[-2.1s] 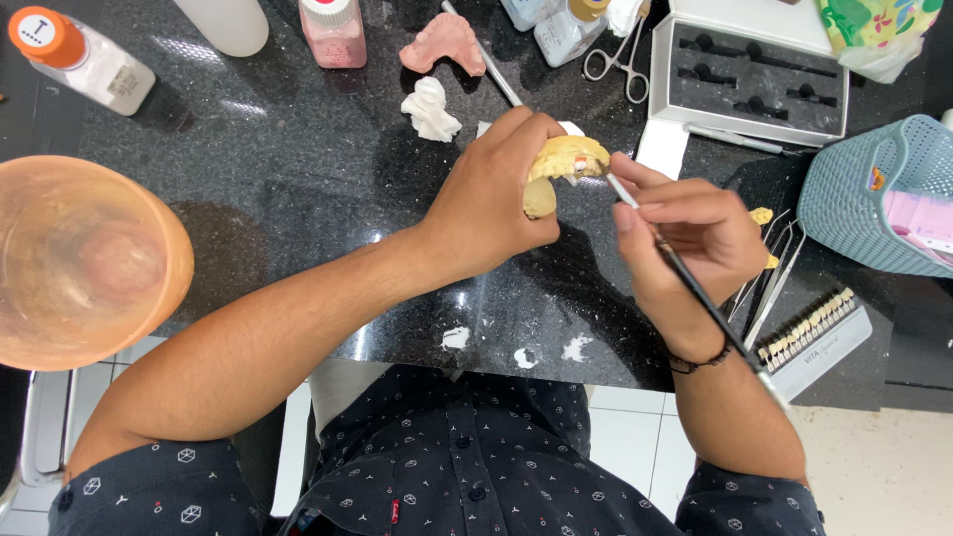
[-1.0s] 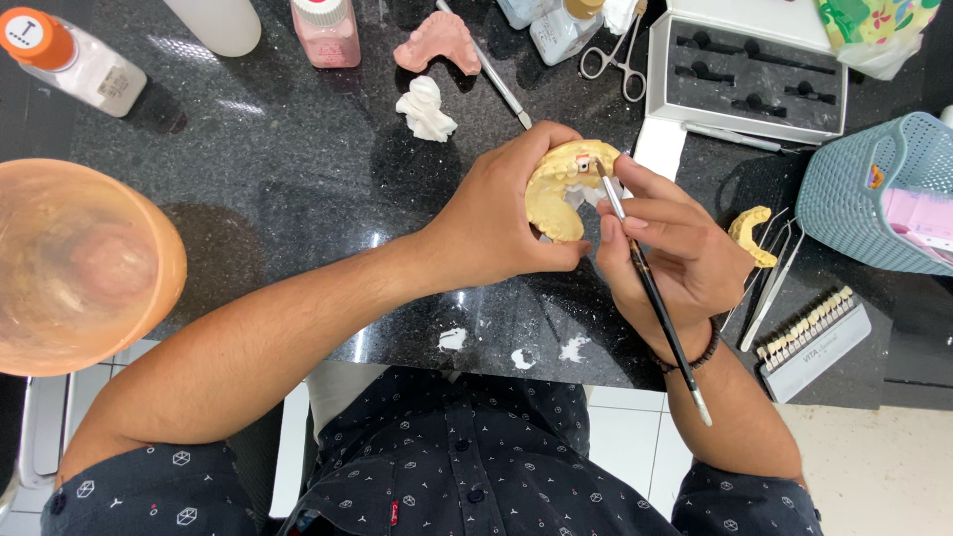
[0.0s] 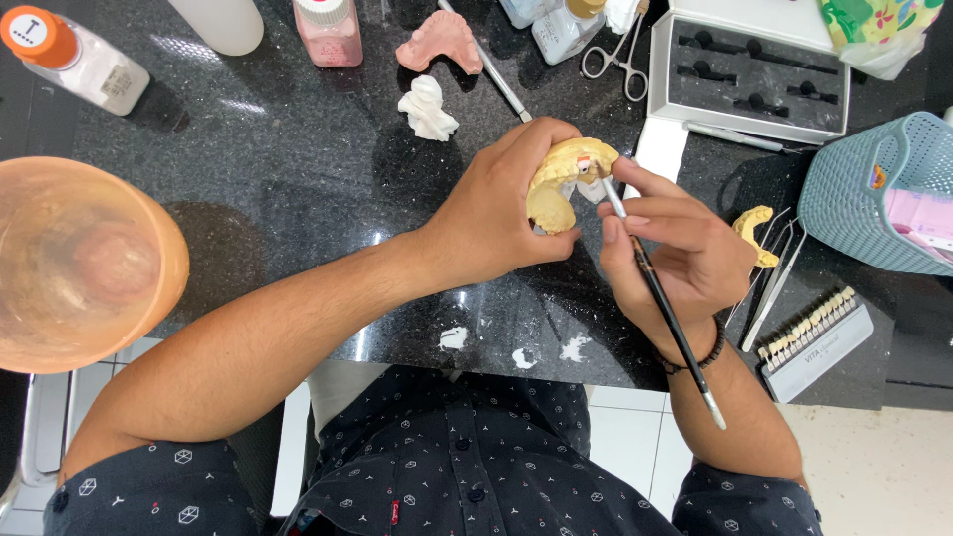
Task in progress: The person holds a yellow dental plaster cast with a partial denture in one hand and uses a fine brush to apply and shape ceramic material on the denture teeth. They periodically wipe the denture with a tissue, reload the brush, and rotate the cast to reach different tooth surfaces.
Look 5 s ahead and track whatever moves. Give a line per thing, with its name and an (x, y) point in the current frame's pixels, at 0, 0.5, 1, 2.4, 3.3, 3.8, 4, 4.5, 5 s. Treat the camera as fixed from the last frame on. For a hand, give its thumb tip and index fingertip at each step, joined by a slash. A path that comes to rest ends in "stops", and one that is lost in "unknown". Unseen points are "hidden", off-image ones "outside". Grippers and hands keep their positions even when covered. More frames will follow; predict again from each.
yellow dental plaster cast: (566, 174) (570, 168) (571, 169) (562, 196) (566, 197) (576, 179) (574, 168) (494, 79) (544, 123)
fine black-handled brush: (660, 295) (693, 296) (675, 303) (675, 253) (691, 259) (777, 259) (748, 273) (734, 269) (701, 268)
large crumpled white tissue: (588, 189) (546, 108) (545, 108) (604, 158) (605, 161) (597, 124) (569, 105) (551, 86) (542, 53)
left hand: (576, 234)/(580, 147) (554, 199)/(568, 132) (557, 186)/(567, 133) (554, 251)/(577, 169) (554, 255)/(577, 174) (563, 214)/(582, 150) (558, 189)/(566, 132) (547, 139)/(493, 35) (538, 143)/(527, 90)
right hand: (607, 213)/(635, 217) (625, 216)/(664, 215) (607, 219)/(633, 223) (620, 190)/(628, 178) (644, 195)/(645, 185) (818, 177)/(712, 141) (729, 205)/(709, 177) (703, 207)/(726, 192) (652, 206)/(671, 196)

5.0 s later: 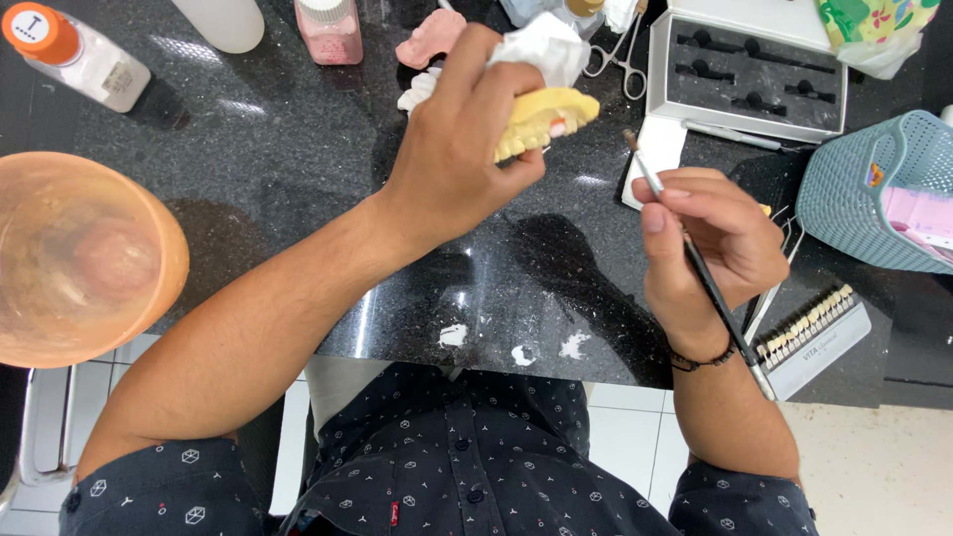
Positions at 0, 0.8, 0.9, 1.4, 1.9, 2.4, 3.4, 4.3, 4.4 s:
yellow dental plaster cast: (543, 121) (567, 176) (567, 177) (567, 174) (567, 165) (566, 163) (532, 73) (478, 51) (480, 50)
fine black-handled brush: (700, 265) (676, 307) (679, 309) (670, 311) (659, 292) (636, 297) (194, 300) (684, 249) (685, 259)
large crumpled white tissue: (542, 51) (568, 112) (568, 112) (569, 110) (566, 104) (563, 102) (517, 12) hidden hidden
left hand: (537, 141)/(526, 87) (580, 186)/(562, 140) (583, 187)/(561, 142) (585, 187)/(562, 138) (560, 185)/(559, 134) (559, 182)/(558, 130) (525, 104)/(514, 49) (511, 91)/(476, 31) (512, 94)/(474, 33)
right hand: (651, 204)/(670, 193) (613, 234)/(639, 234) (616, 233)/(642, 233) (611, 237)/(635, 236) (615, 227)/(637, 231) (592, 239)/(611, 247) (114, 314)/(103, 293) (667, 240)/(671, 227) (669, 259)/(665, 242)

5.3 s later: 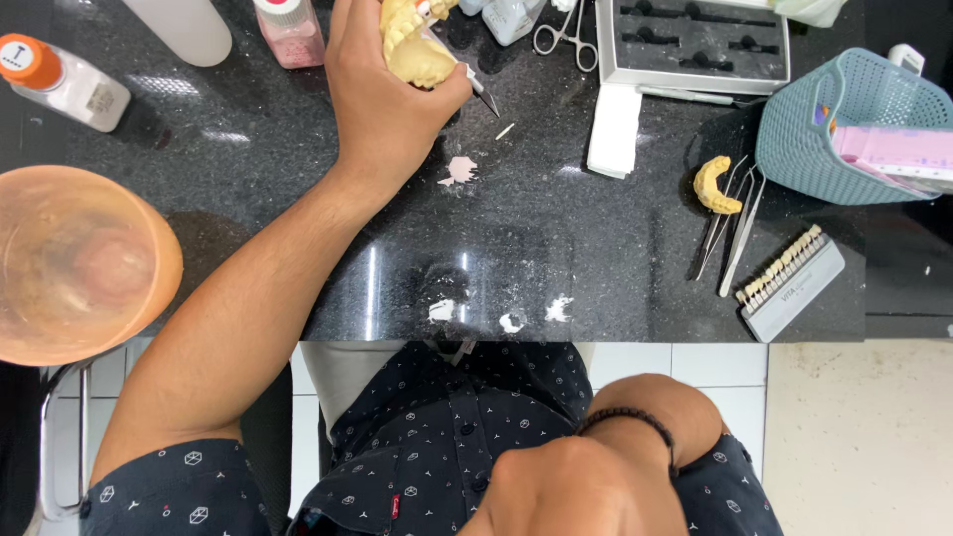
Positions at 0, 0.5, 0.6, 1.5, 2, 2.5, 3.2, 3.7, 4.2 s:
yellow dental plaster cast: (414, 37) (411, 32) (416, 28) (558, 117) (566, 170) (561, 181) outside outside outside
fine black-handled brush: (688, 155) (727, 99) (805, 90) (636, 135) (649, 142) (643, 140) (667, 143) (591, 147) (602, 129)
large crumpled white tissue: hidden hidden hidden (531, 76) (524, 63) (542, 107) outside outside (342, 5)
left hand: (453, 68)/(405, 10) (451, 64)/(400, 5) (460, 63)/(409, 3) (552, 171)/(560, 114) (560, 222)/(554, 86) (546, 226)/(572, 127) (441, 21)/outside (427, 8)/outside (432, 17)/outside
right hand: outside (867, 173)/(752, 216) (925, 94)/(773, 107) (552, 172)/(586, 132) (554, 209)/(599, 154) (568, 195)/(595, 148) (649, 109)/(627, 87) (543, 143)/(535, 142) (540, 136)/(538, 139)

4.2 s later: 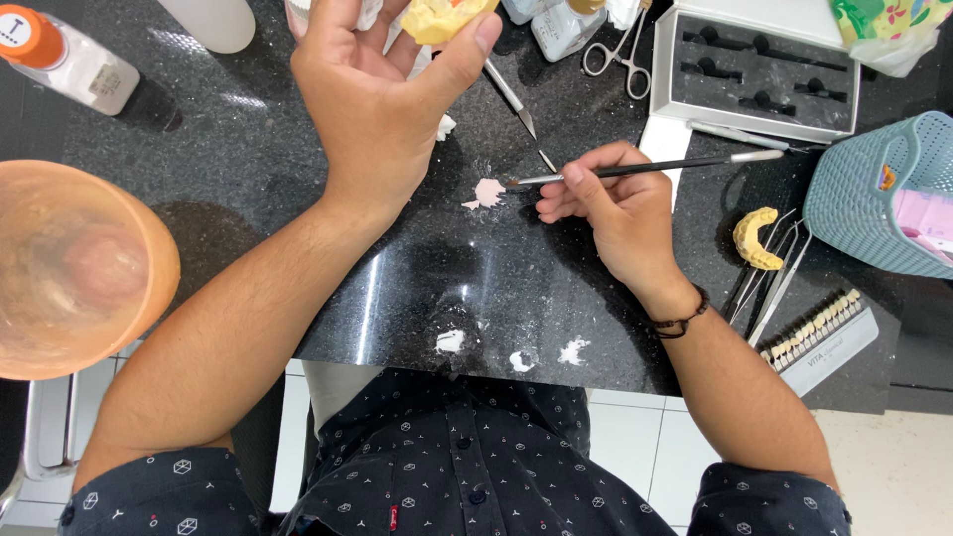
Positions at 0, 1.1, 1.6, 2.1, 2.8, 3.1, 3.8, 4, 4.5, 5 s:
yellow dental plaster cast: (447, 15) (471, 28) (528, 55) (598, 179) stops
fine black-handled brush: (643, 168) (643, 176) (713, 220) (664, 304) (650, 301) (649, 305) (659, 314) (676, 304) (649, 318) (653, 318)
large crumpled white tissue: (375, 18) (397, 26) (463, 7) (563, 108) (556, 98) stops
left hand: (475, 41)/outside (492, 54)/outside (542, 115)/(499, 5) (583, 240)/(589, 127) (588, 237)/(581, 112) stops
right hand: (574, 167)/(571, 169) (561, 175)/(566, 178) (675, 184)/(696, 185) (632, 267)/(662, 260) (607, 257)/(638, 258) (604, 258)/(635, 260) (618, 268)/(647, 264) (636, 265)/(665, 252) (601, 261)/(638, 263) (604, 258)/(642, 257)

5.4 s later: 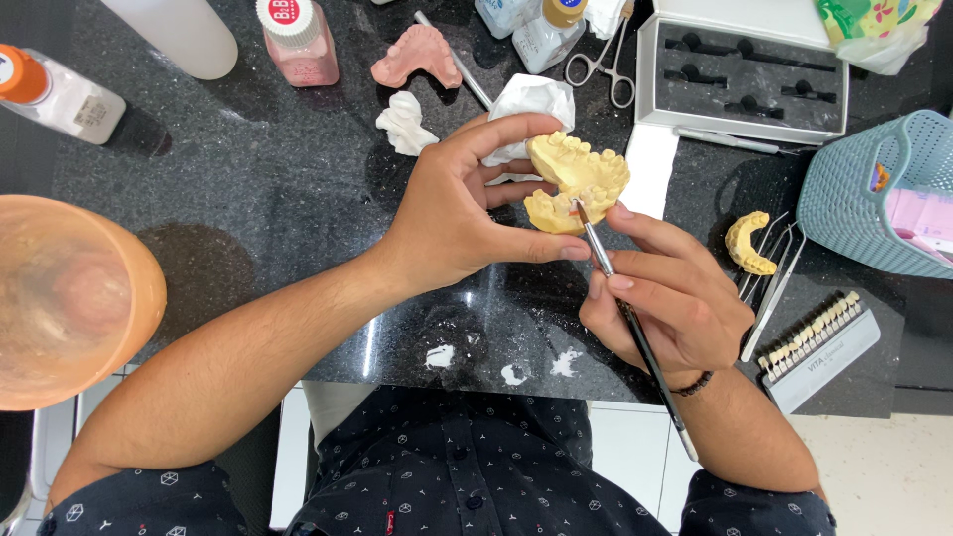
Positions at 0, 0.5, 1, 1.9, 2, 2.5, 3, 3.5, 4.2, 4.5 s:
yellow dental plaster cast: (579, 183) (579, 183) (579, 184) (579, 184) (578, 181) (578, 182) (578, 183) (579, 182) (465, 38) (474, 45)
fine black-handled brush: (636, 331) (637, 331) (637, 332) (643, 333) (639, 333) (643, 336) (639, 337) (641, 337) (624, 241) (627, 238)
large crumpled white tissue: (530, 109) (530, 109) (530, 108) (530, 108) (529, 106) (530, 108) (531, 109) (530, 108) (386, 41) (391, 44)
left hand: (570, 249)/(562, 122) (569, 249)/(561, 122) (570, 253)/(562, 123) (568, 252)/(562, 123) (568, 251)/(560, 122) (569, 249)/(561, 121) (568, 251)/(563, 124) (568, 251)/(560, 123) (487, 98)/(429, 1) (495, 101)/outside
right hand: (590, 272)/(625, 271) (588, 270)/(623, 269) (589, 269)/(619, 271) (594, 266)/(626, 267) (592, 266)/(623, 268) (590, 266)/(625, 268) (589, 268)/(620, 273) (592, 272)/(621, 271) (536, 223)/(554, 228) (534, 217)/(554, 224)

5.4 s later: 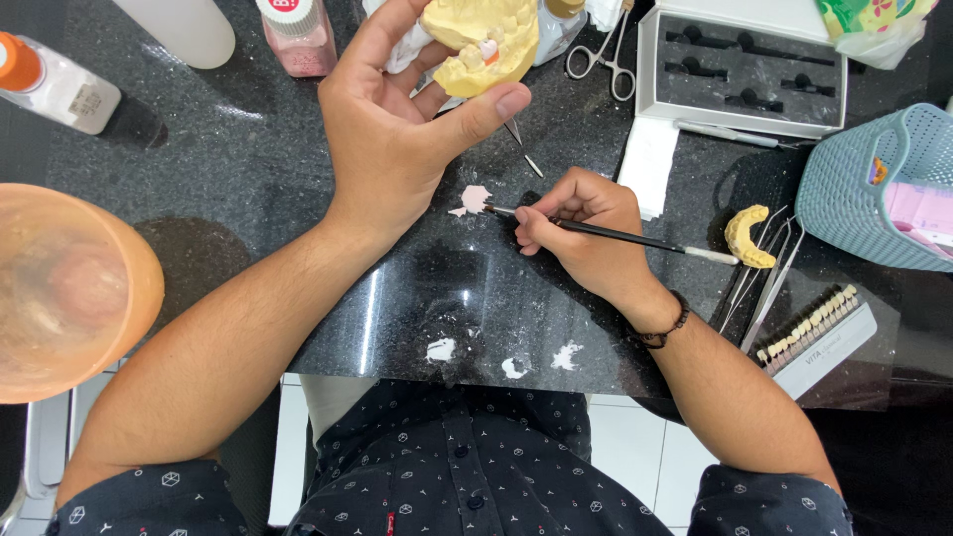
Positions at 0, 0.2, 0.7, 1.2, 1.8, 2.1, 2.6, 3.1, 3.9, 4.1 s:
yellow dental plaster cast: (484, 43) (485, 45) (548, 116) (578, 169) stops
fine black-handled brush: (610, 234) (614, 231) (680, 286) (638, 306) (635, 305) (638, 311) stops
large crumpled white tissue: (405, 40) (407, 42) (490, 46) (534, 92) stops
left hand: (504, 105)/outside (503, 106)/outside (547, 180)/(521, 63) (564, 237)/(561, 110) (563, 236)/(556, 111) (564, 236)/(561, 105) (564, 239)/(561, 108) (564, 239)/(563, 107) (563, 239)/(555, 115) (561, 237)/(558, 108)
right hand: (524, 212)/(541, 217) (527, 211)/(541, 213) (638, 230)/(665, 229) (597, 259)/(627, 253) (593, 255)/(625, 252) (593, 261)/(622, 255) (602, 259)/(635, 253) stops

